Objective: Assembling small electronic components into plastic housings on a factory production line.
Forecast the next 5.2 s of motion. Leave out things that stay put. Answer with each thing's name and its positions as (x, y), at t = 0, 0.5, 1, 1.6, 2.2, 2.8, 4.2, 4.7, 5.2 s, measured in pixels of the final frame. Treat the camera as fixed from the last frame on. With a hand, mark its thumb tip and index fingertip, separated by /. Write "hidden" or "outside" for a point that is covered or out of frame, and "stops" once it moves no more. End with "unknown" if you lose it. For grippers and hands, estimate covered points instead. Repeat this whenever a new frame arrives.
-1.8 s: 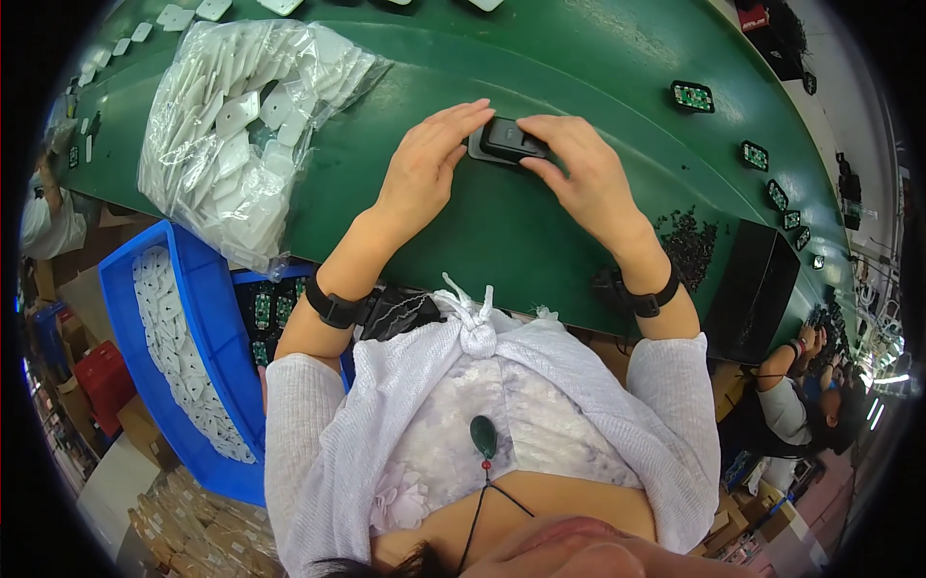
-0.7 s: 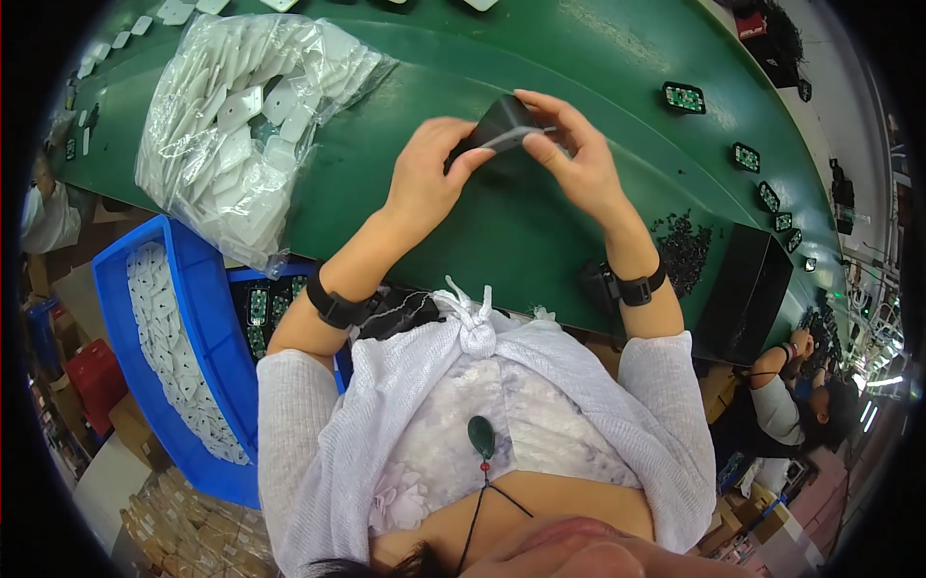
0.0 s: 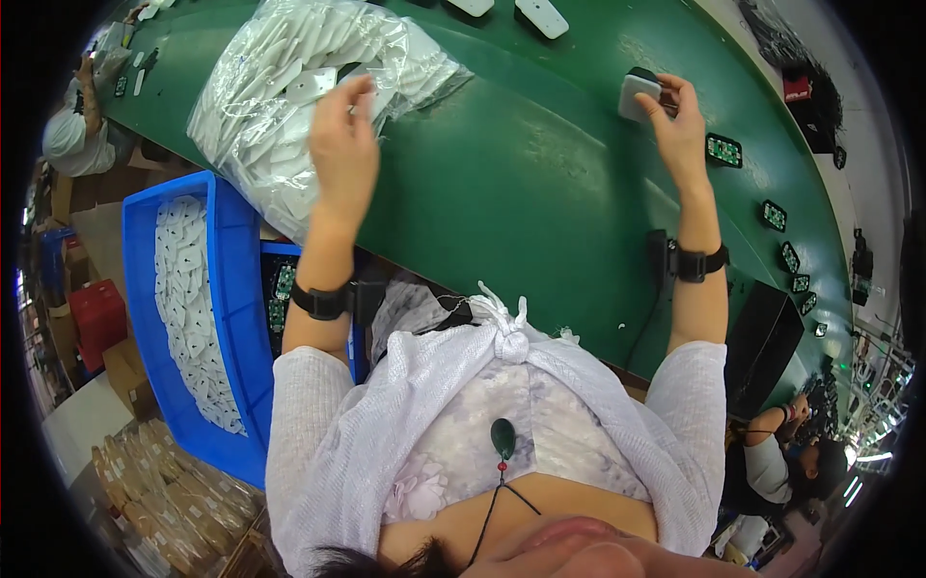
black electronics housing: (645, 79) (649, 83) (577, 60) (529, 38) stops
white plastic cover: (638, 98) (648, 80) (581, 53) (536, 29) stops
white plastic cover: hidden hidden (333, 91) (449, 132) (551, 188) (532, 189) (527, 197) (530, 192) (549, 204)
left hand: (367, 97)/(368, 81) (329, 104)/(349, 69) (319, 104)/(318, 89) (424, 133)/(430, 123) (531, 179)/(540, 174) (519, 178)/(523, 175) (506, 190)/(516, 185) (513, 195)/(521, 182) (534, 207)/(543, 188)
right hand: (640, 92)/(656, 76) (646, 70)/(641, 65) (578, 44)/(573, 36) (725, 205)/(725, 185) (702, 277)/(715, 262) (719, 344)/(732, 341) (668, 246)/(684, 232) (660, 236)/(667, 226) (636, 233)/(638, 228)

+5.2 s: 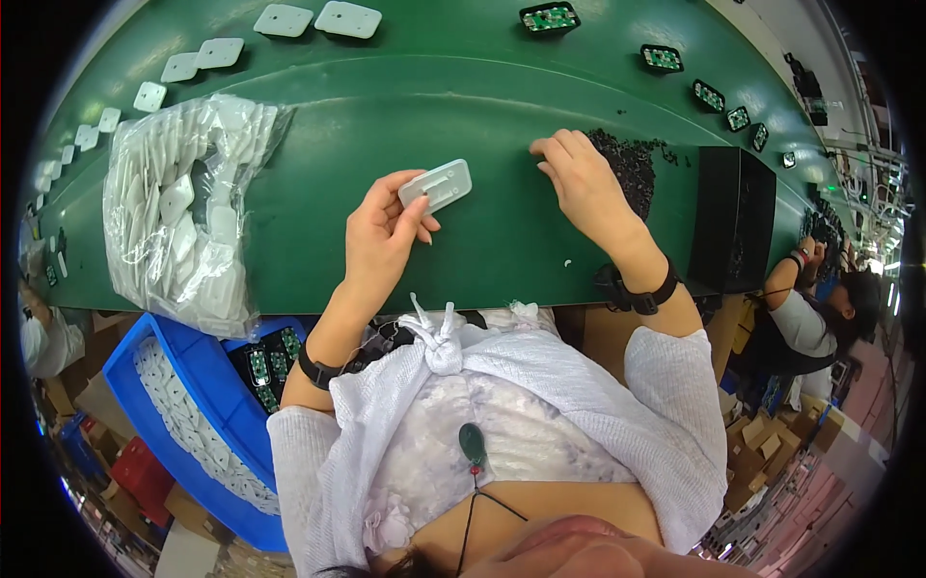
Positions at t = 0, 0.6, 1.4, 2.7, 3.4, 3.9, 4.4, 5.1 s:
white plastic cover: (435, 186) (435, 182) (429, 169) (395, 157) (418, 157) hidden hidden (417, 124)
black electronics housing: (548, 19) (548, 19) (548, 19) (515, 10) (487, 115) (430, 150) (436, 149) (410, 98)
small black pin: hidden (432, 186) (426, 181) (393, 150) (427, 154) hidden hidden hidden
left hand: (421, 198)/(422, 173) (427, 193)/(431, 174) (418, 192)/(420, 183) (376, 128)/(378, 125) (399, 174)/(404, 131) (373, 178)/(397, 135) (386, 179)/(403, 138) (414, 147)/(415, 143)
right hand: (547, 165)/(545, 159) (445, 183)/(444, 178) (442, 186)/(449, 182) (514, 16)/outside (489, 132)/(485, 96) (441, 160)/(417, 133) (445, 157)/(420, 133) (416, 120)/(413, 79)

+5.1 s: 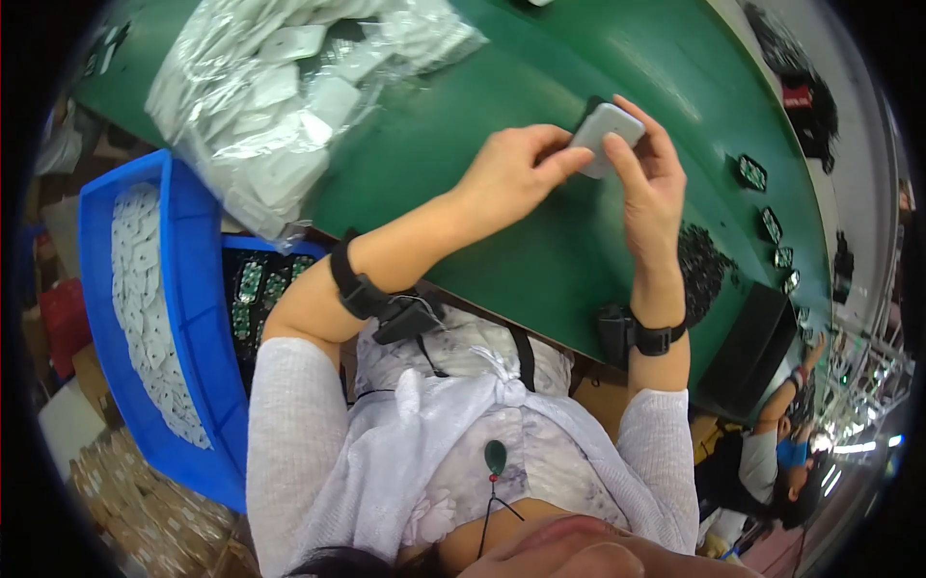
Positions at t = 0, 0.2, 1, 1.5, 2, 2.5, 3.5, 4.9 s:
white plastic cover: (606, 140) (616, 93) (634, 51) (574, 8) stops
black electronics housing: (595, 113) (620, 66) (618, 53) (596, 36) stops
clear bag of white covers: (282, 90) (282, 90) (297, 70) (268, 48) (276, 76) (286, 69) (309, 68) (309, 68)
white plastic cover: hidden hidden hidden hidden hidden hidden (593, 166) (615, 165)
left hand: (586, 157)/(573, 152) (570, 138)/(555, 113) (245, 91)/(242, 71) (158, 28)/(146, 50) (264, 137)/(240, 146) (332, 103)/(289, 50) (569, 170)/(564, 116) (605, 152)/(603, 150)
right hand: (610, 137)/(617, 100) (619, 90)/(633, 58) (645, 25)/(641, 18) (474, 69)/(469, 49) (380, 66)/(368, 38) (349, 73)/(346, 38) (613, 172)/(612, 162) (678, 233)/(685, 237)

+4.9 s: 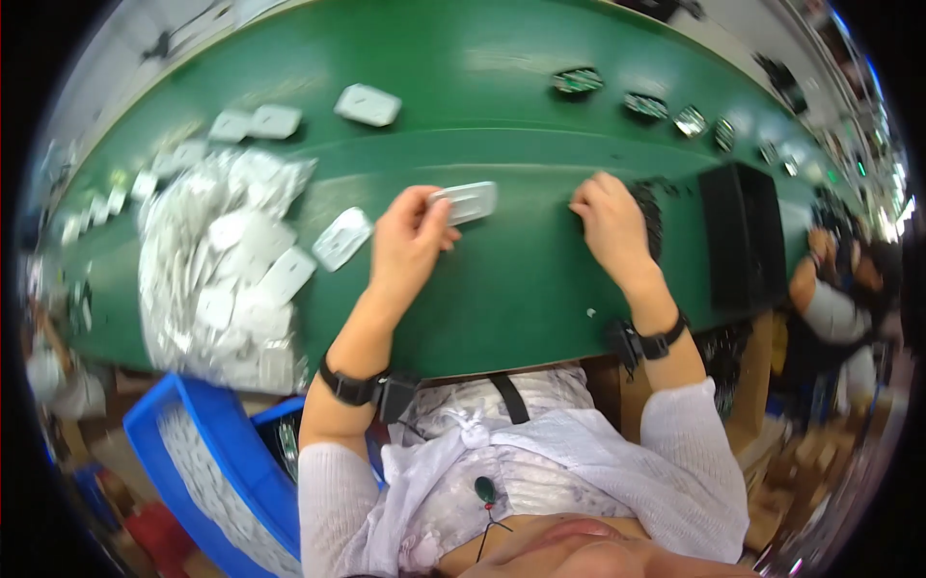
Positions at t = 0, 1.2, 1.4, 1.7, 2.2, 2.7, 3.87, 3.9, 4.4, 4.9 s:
white plastic cover: (368, 104) (368, 104) (368, 104) (368, 104) (368, 104) (368, 104) (368, 104) (368, 104) (368, 104) (309, 122)
black electronics housing: (366, 116) (366, 116) (366, 116) (366, 116) (366, 116) (366, 116) (366, 116) (366, 116) (366, 116) (315, 129)
white plastic cover: (463, 202) hidden hidden (471, 187) (460, 195) (457, 201) (460, 205) (462, 208) (440, 211) (443, 237)
small black pin: hidden hidden hidden hidden (454, 205) (448, 208) hidden hidden (430, 206) hidden
left hand: (444, 200)/(447, 197) (482, 197)/(477, 192) (482, 203)/(479, 194) (465, 203)/(455, 167) (444, 209)/(449, 201) (441, 214)/(443, 210) (445, 215)/(443, 214) (447, 216)/(446, 214) (414, 198)/(416, 197) (429, 210)/(406, 204)
right hand: (580, 203)/(586, 202) (496, 180)/(495, 175) (503, 183)/(503, 182) (491, 187)/(491, 187) (469, 208)/(474, 206) (463, 205)/(472, 206) (463, 208)/(478, 196) (458, 216)/(472, 204) (461, 192)/(471, 178) (306, 147)/(307, 94)

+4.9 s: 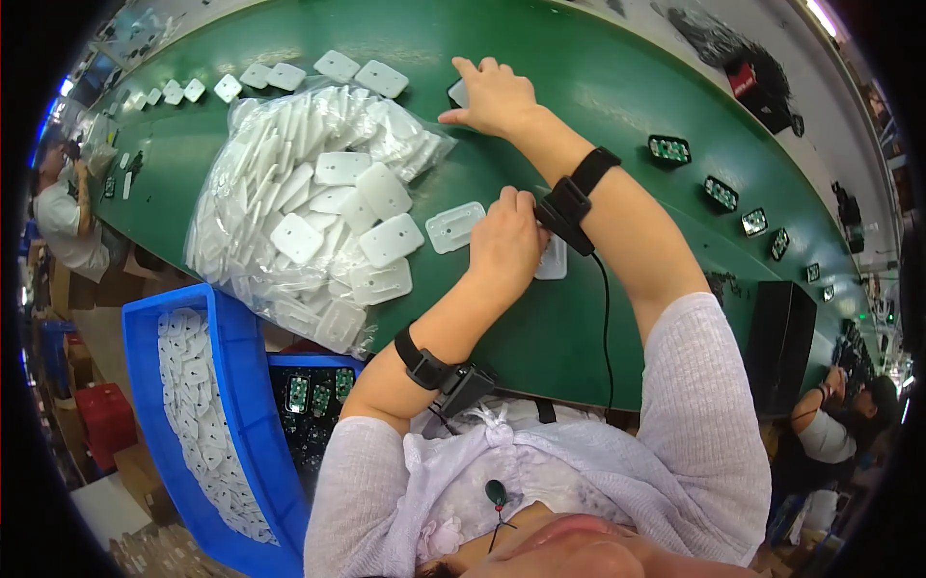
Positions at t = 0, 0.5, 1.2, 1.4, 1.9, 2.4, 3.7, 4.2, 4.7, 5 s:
white plastic cover: (462, 94) (539, 154) (647, 266) (633, 260) (633, 260) (633, 260) (633, 260) (633, 260) (638, 261) (630, 255)
black electronics housing: (457, 103) (599, 146) (629, 249) (592, 256) (559, 261) (555, 261) (479, 95) (473, 86) stops
white plastic cover: (551, 256) (559, 253) (564, 266) (557, 265) hidden hidden (480, 83) (477, 72) stops
white plastic cover: (456, 227) (456, 227) (456, 227) (456, 227) (456, 227) (456, 227) (456, 227) (451, 225) (418, 228) (418, 228)
left hand: (546, 226)/(529, 212) (570, 270)/(551, 229) (534, 269)/(562, 235) (523, 265)/(547, 225) (508, 265)/(545, 237) (512, 276)/(546, 239) (541, 189)/(523, 167) (536, 214)/(529, 211) (490, 196)/(489, 180) (523, 281)/(527, 269)
right hand: (444, 116)/(462, 66) (582, 131)/(598, 118) (629, 253)/(639, 226) (599, 264)/(605, 230) (565, 272)/(562, 238) (564, 271)/(561, 242) (479, 72)/(475, 59) (536, 45)/(535, 38) (630, 267)/(642, 240) (619, 252)/(629, 236)

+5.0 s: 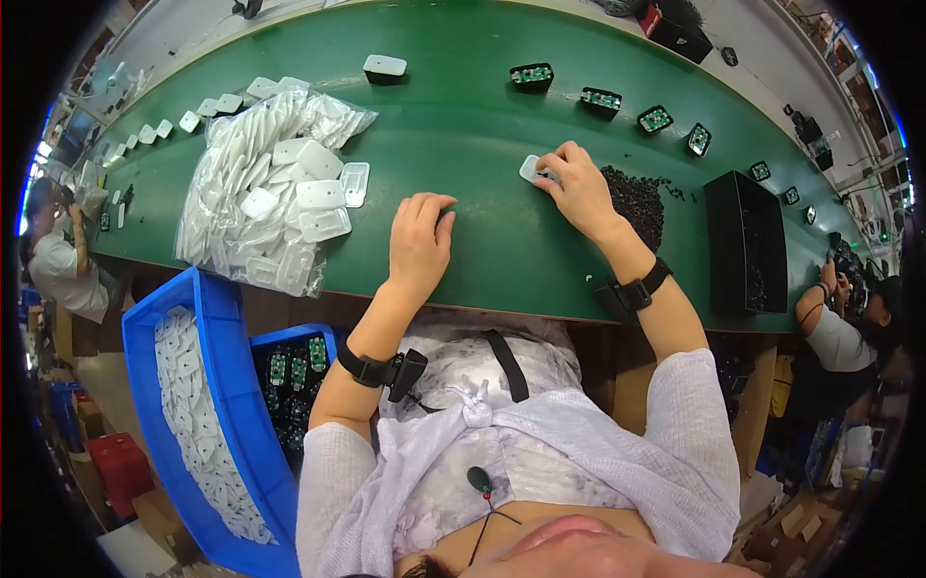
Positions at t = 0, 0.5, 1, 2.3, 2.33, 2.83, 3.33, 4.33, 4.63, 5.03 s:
white plastic cover: (540, 171) (554, 179) (515, 174) (506, 145) (506, 145) (505, 140) (512, 149) (462, 175) (467, 164) (460, 178)
black electronics housing: (531, 77) (531, 77) (531, 77) (531, 77) (531, 77) (531, 77) (531, 77) (497, 81) (526, 159) (515, 153)
small black pin: hidden hidden (542, 152) (502, 162) (502, 162) hidden hidden hidden hidden (467, 182)
left hand: (448, 213)/(448, 201) (542, 188)/(557, 160) (508, 174)/(498, 160) (490, 166)/(494, 160) (490, 167)/(495, 162) (500, 166)/(494, 164) (502, 163)/(498, 164) (467, 164)/(449, 151) (478, 190)/(462, 155) (452, 198)/(461, 152)
right hand: (540, 181)/(546, 165) (578, 155)/(582, 153) (551, 151)/(546, 151) (517, 161)/(526, 159) (515, 162)/(524, 161) (506, 165)/(517, 162) (513, 170)/(523, 153) (491, 96)/(510, 80) (519, 164)/(536, 151) (528, 170)/(519, 140)

